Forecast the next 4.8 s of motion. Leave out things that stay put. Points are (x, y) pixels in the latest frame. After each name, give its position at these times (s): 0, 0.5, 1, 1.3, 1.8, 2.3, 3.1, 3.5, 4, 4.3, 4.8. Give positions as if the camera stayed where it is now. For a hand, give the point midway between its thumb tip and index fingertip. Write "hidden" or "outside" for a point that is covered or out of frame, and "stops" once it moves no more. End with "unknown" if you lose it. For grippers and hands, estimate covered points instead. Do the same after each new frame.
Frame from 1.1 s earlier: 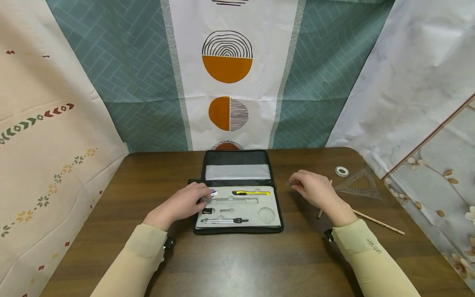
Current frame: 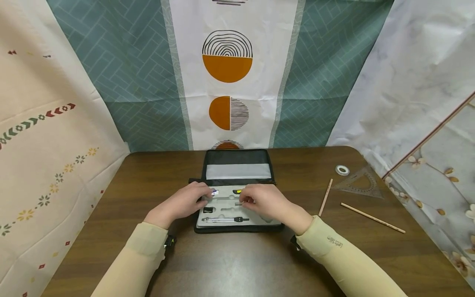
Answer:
small gray lead tube: (240, 204) (230, 208) stops
right hand: (241, 205) (231, 208) (227, 209) (227, 210) (227, 210) (227, 210) (226, 210) (228, 211) (239, 206) (250, 202) (278, 199)

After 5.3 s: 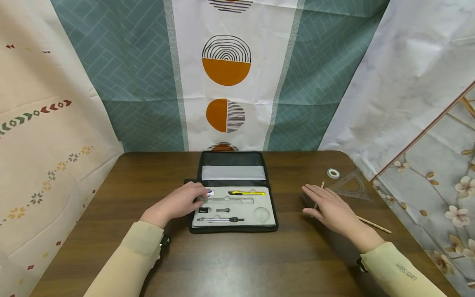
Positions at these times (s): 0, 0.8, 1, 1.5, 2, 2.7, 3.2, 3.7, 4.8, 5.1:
wooden pencil: (361, 219) (361, 219) (361, 219) (361, 219) (361, 219) (361, 219) (361, 218) (361, 215) (315, 201) (304, 199)
right hand: (302, 200) (329, 203) (334, 203) (344, 206) (351, 215) (358, 220) (359, 221) (358, 218) (312, 203) (300, 202)

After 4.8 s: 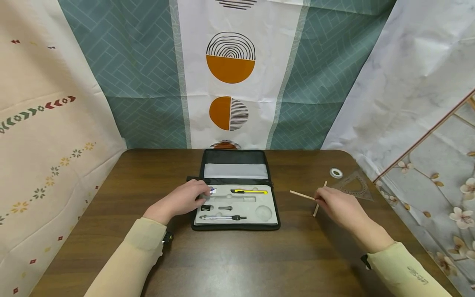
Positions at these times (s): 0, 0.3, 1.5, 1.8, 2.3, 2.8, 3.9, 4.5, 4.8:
wooden pencil: (318, 200) (307, 199) (263, 195) (255, 196) (244, 197) (237, 197) (231, 198) stops
right hand: (315, 203) (303, 202) (262, 196) (254, 197) (242, 197) (235, 198) (227, 197) stops

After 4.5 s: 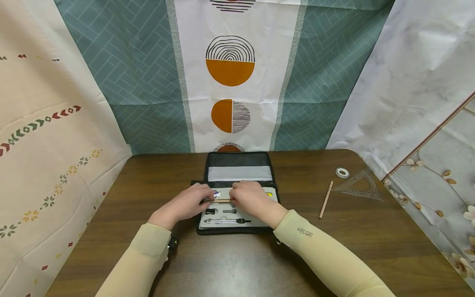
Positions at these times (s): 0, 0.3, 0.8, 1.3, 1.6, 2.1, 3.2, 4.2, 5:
right hand: (231, 201) (231, 201) (232, 202) (232, 201) (239, 197) (251, 192) (297, 191) (325, 191) (327, 193)

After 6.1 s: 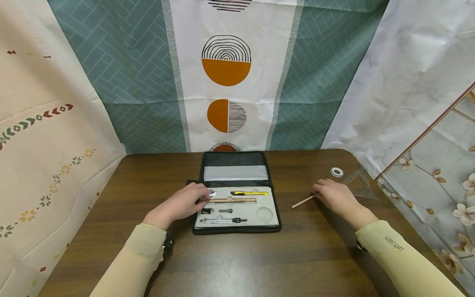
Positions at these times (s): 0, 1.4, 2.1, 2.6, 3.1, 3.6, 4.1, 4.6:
wooden pencil: (312, 196) (306, 193) (293, 193) (280, 194) (266, 196) (256, 198) (246, 199) (238, 201)
right hand: (314, 197) (310, 195) (296, 196) (284, 198) (270, 198) (259, 199) (250, 200) (241, 201)

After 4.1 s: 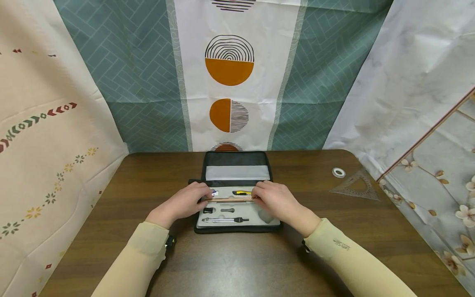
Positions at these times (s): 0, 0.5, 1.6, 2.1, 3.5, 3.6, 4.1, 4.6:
wooden pencil: (249, 199) (240, 200) (234, 202) stops
right hand: (252, 200) (243, 200) (236, 200) stops

